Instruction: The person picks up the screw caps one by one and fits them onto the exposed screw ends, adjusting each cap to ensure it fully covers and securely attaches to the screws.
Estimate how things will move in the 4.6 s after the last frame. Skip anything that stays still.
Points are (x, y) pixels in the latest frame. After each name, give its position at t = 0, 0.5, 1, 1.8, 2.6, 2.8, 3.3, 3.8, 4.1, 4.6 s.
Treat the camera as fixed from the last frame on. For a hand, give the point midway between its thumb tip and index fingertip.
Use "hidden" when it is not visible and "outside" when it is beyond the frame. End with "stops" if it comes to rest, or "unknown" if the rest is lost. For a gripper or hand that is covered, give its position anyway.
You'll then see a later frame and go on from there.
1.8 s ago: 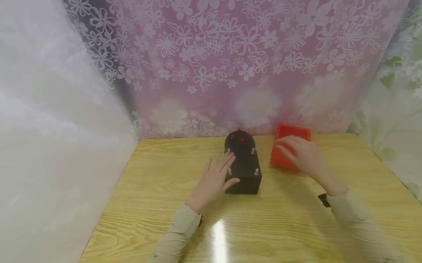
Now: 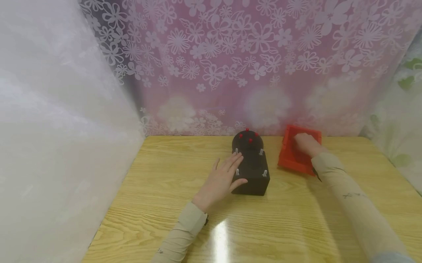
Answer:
small red screw cap: hidden hidden hidden hidden (280, 134) (274, 134) (261, 135) (252, 135) (246, 137) (238, 142)
right hand: (302, 144) (303, 145) (299, 143) (300, 137) (284, 132) (277, 132) (265, 133) (256, 135) (250, 137) (243, 143)

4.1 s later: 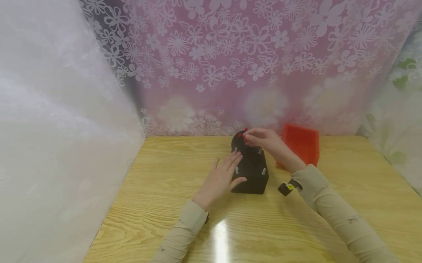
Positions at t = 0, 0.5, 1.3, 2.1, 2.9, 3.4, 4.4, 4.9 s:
small red screw cap: (245, 137) (237, 142) (236, 146) stops
right hand: (249, 136) (242, 142) (240, 146) (248, 135) (283, 120) (296, 120) (300, 142) (301, 142)

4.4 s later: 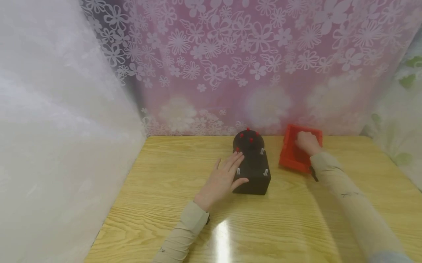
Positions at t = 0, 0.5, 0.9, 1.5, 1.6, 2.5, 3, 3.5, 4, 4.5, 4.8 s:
small red screw cap: hidden hidden hidden hidden hidden (294, 140) (290, 138) (280, 140) (273, 142) (269, 144) (268, 146)
right hand: (303, 142) (304, 142) (304, 143) (298, 145) (298, 144) (297, 136) (295, 135) (284, 139) (277, 141) (273, 142) (271, 143)

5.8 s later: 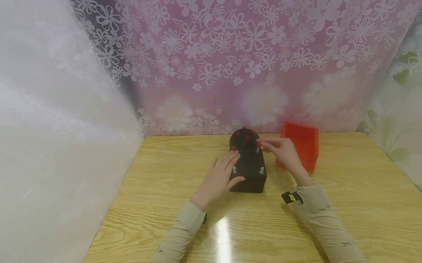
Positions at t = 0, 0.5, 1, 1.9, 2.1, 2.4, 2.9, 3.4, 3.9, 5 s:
right hand: (263, 142) (262, 145) (263, 143) (283, 130) (288, 127) (297, 125) (298, 125) (300, 131) (302, 138) (302, 142)

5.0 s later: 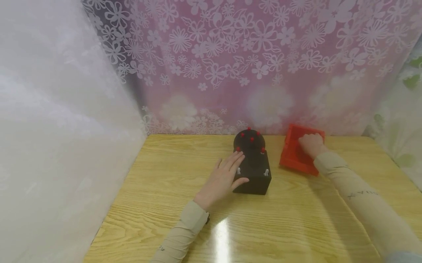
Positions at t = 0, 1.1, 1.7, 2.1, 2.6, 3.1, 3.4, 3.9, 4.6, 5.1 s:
small red screw cap: hidden hidden hidden (299, 142) (299, 139) (298, 138) (295, 138) (283, 141) (260, 147) (246, 155)
right hand: (308, 145) (309, 145) (307, 146) (302, 143) (302, 139) (303, 138) (300, 137) (286, 141) (266, 146) (250, 155)

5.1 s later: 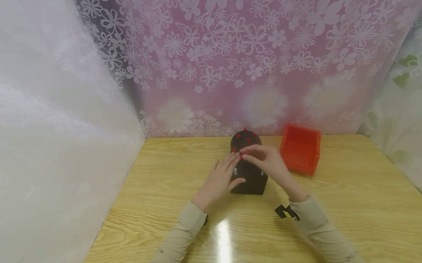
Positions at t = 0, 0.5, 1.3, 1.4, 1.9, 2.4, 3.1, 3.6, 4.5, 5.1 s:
small red screw cap: (241, 156) (236, 165) (236, 167) stops
right hand: (246, 155) (240, 165) (239, 167) (239, 167) (240, 166) (254, 151) (292, 132) (292, 152) (291, 157) (298, 157)

